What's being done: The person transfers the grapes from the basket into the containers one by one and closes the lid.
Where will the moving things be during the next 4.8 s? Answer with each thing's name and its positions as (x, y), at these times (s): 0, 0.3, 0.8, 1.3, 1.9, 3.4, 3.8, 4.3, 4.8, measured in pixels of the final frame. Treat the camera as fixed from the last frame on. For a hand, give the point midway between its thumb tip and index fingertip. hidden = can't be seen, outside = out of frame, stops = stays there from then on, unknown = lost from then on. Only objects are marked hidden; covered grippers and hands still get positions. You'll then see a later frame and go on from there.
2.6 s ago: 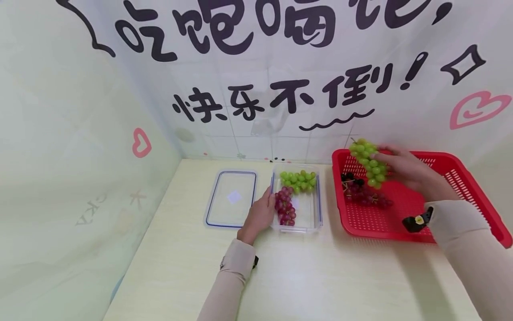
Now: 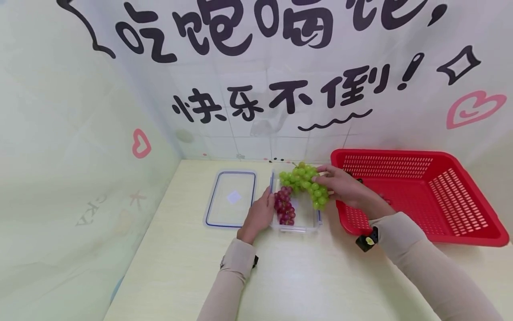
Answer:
large green grape bunch: (311, 185) (307, 186) (303, 194) (299, 199) (294, 206) stops
right hand: (305, 176) (302, 178) (296, 184) (293, 189) (292, 194) (318, 169) (330, 163) (345, 160) (350, 158)

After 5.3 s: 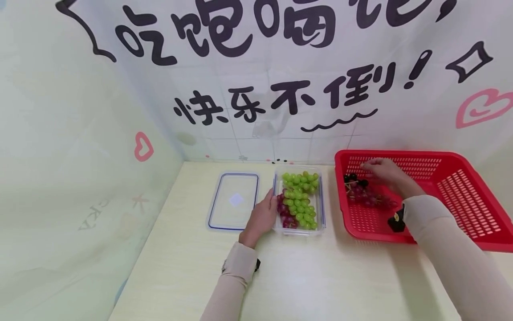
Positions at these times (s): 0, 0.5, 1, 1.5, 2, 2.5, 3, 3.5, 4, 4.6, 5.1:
small black grape bunch: (355, 180) (355, 180) (355, 180) (352, 180) (356, 175) (357, 169) (354, 166) (351, 163) (343, 161) (330, 169) (318, 174)
right hand: (355, 166) (347, 174) (340, 176) (341, 182) (348, 173) (348, 165) (343, 162) (341, 159) (333, 158) (321, 165) (309, 170)

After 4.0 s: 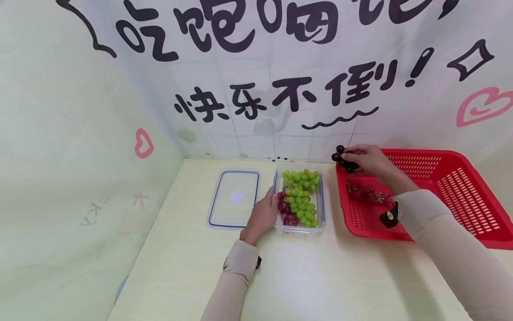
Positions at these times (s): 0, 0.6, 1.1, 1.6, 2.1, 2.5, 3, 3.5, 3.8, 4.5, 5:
small black grape bunch: (344, 159) (330, 167) (319, 171) (313, 177) (312, 178) (309, 181) stops
right hand: (334, 155) (322, 162) (310, 167) (304, 173) (305, 174) (302, 177) (301, 180) (303, 177) (308, 172) (335, 153) (347, 160)

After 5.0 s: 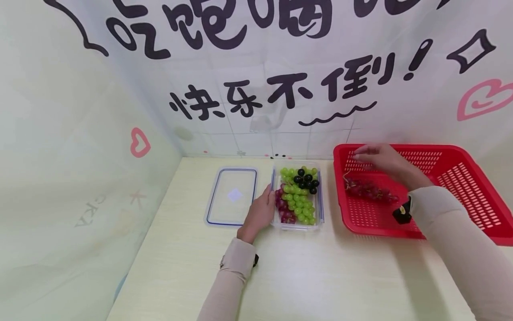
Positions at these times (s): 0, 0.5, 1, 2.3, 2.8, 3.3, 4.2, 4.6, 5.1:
right hand: (346, 157) (351, 169) (353, 177) (344, 188) (347, 189) (349, 185) (352, 182) (354, 180) (356, 176)

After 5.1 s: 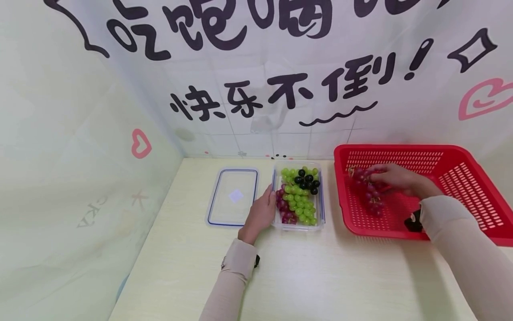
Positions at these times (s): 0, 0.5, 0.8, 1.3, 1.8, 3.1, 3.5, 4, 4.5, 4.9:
long red grape bunch: (369, 188) (372, 183) (374, 180) (377, 173) (377, 169) (347, 162) (341, 163) (334, 165) (327, 168) (321, 169)
right hand: (357, 177) (360, 170) (360, 167) (365, 159) (364, 153) (337, 148) (331, 150) (324, 151) (317, 155) (313, 156)

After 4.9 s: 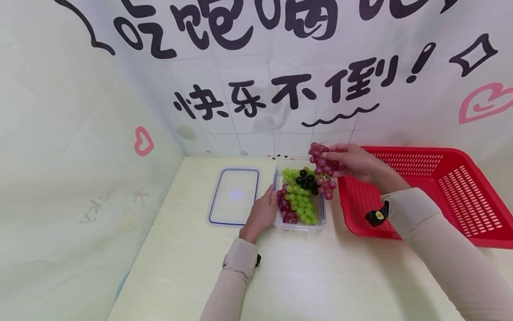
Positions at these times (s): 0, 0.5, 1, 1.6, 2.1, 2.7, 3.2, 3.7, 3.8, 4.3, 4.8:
long red grape bunch: (323, 169) (314, 172) (305, 175) (296, 182) (291, 187) (289, 191) stops
right hand: (315, 156) (306, 159) (297, 162) (290, 168) (286, 173) (285, 177) (282, 178) (281, 179) (281, 179) (283, 183) (283, 185)

